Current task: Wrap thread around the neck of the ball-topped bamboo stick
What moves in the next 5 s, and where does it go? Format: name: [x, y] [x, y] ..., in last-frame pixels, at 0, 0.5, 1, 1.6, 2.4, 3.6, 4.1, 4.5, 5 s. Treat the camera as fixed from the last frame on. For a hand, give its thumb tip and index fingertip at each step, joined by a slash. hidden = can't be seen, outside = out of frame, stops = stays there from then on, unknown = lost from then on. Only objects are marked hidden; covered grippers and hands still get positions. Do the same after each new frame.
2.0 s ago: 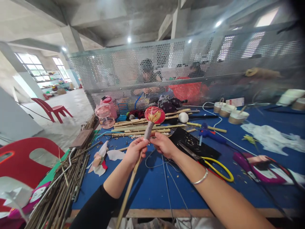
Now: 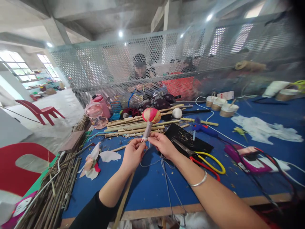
ball-topped bamboo stick: [146, 135] [144, 135] [147, 138] [140, 134] [145, 136] [145, 138] [139, 136] [145, 138] [141, 137]
left hand: [148, 140]/[145, 140] [144, 142]/[141, 143] [150, 147]/[144, 141] [143, 141]/[140, 139] [148, 146]/[144, 141] [149, 148]/[144, 142] [143, 142]/[140, 140] [145, 143]/[148, 146] [145, 143]/[141, 142]

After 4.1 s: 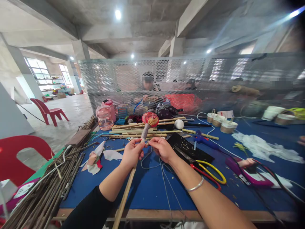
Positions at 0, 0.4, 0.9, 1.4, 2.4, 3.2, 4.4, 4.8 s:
ball-topped bamboo stick: [144, 136] [149, 139] [145, 138] [147, 137] [150, 139] [148, 139] [147, 139] [150, 141]
left hand: [147, 141]/[143, 141] [148, 144]/[151, 148] [148, 144]/[145, 144] [147, 143]/[145, 144] [153, 148]/[148, 144] [148, 143]/[148, 143] [148, 144]/[146, 145] [154, 149]/[149, 148]

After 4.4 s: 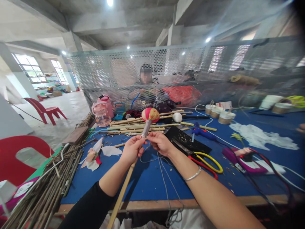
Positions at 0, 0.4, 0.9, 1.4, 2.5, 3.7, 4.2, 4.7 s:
left hand: [146, 138]/[144, 139] [152, 143]/[148, 142] [149, 141]/[146, 142] [147, 143]/[144, 142] [146, 140]/[143, 140] [138, 137]/[138, 142] [140, 139]/[140, 145] [149, 143]/[145, 149]
right hand: [146, 137]/[148, 138] [145, 139]/[148, 140] [150, 136]/[154, 137] [146, 139]/[145, 141] [147, 137]/[146, 138] [142, 140]/[144, 143] [143, 140]/[144, 144] [147, 138]/[145, 139]

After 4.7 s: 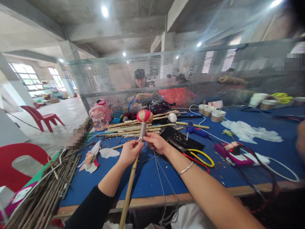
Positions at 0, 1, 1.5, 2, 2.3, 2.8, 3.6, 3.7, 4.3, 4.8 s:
left hand: [145, 143]/[141, 149] [141, 144]/[139, 139] [142, 142]/[138, 139] [144, 142]/[145, 146] [146, 146]/[141, 142] [141, 139]/[138, 139] [142, 140]/[138, 140] [141, 140]/[137, 140] [141, 141]/[140, 144] [145, 145]/[140, 143]

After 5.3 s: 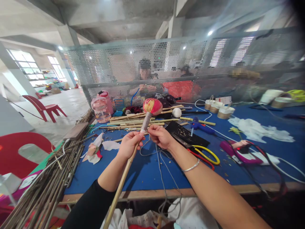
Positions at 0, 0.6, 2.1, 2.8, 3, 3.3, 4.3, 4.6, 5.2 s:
left hand: [145, 133]/[141, 136] [147, 137]/[144, 136] [147, 135]/[144, 135] [145, 136]/[143, 136] [144, 134]/[142, 136] [144, 133]/[142, 135] [143, 133]/[142, 135] [146, 135]/[148, 138] [145, 134]/[141, 134]
right hand: [148, 130]/[151, 132] [144, 132]/[146, 134] [145, 133]/[145, 135] [144, 133]/[146, 136] [146, 132]/[148, 135] [146, 132]/[147, 135] [145, 134]/[144, 133] [146, 132]/[147, 134] [146, 132]/[147, 134]

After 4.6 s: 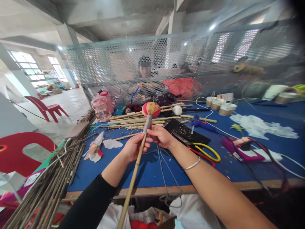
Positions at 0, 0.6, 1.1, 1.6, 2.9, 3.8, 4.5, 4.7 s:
ball-topped bamboo stick: [146, 130] [142, 127] [142, 128] [142, 128] [147, 130] [144, 136] [139, 136] [138, 137]
left hand: [145, 134]/[148, 136] [145, 132]/[141, 132] [145, 132]/[142, 132] [145, 132]/[142, 132] [145, 134]/[149, 136] [148, 144]/[146, 142] [144, 140]/[141, 145] [142, 140]/[140, 143]
right hand: [146, 130]/[147, 132] [146, 130]/[146, 132] [146, 129]/[146, 130] [146, 129]/[146, 130] [147, 131]/[147, 133] [142, 135]/[144, 137] [139, 137]/[140, 139] [140, 138]/[140, 142]

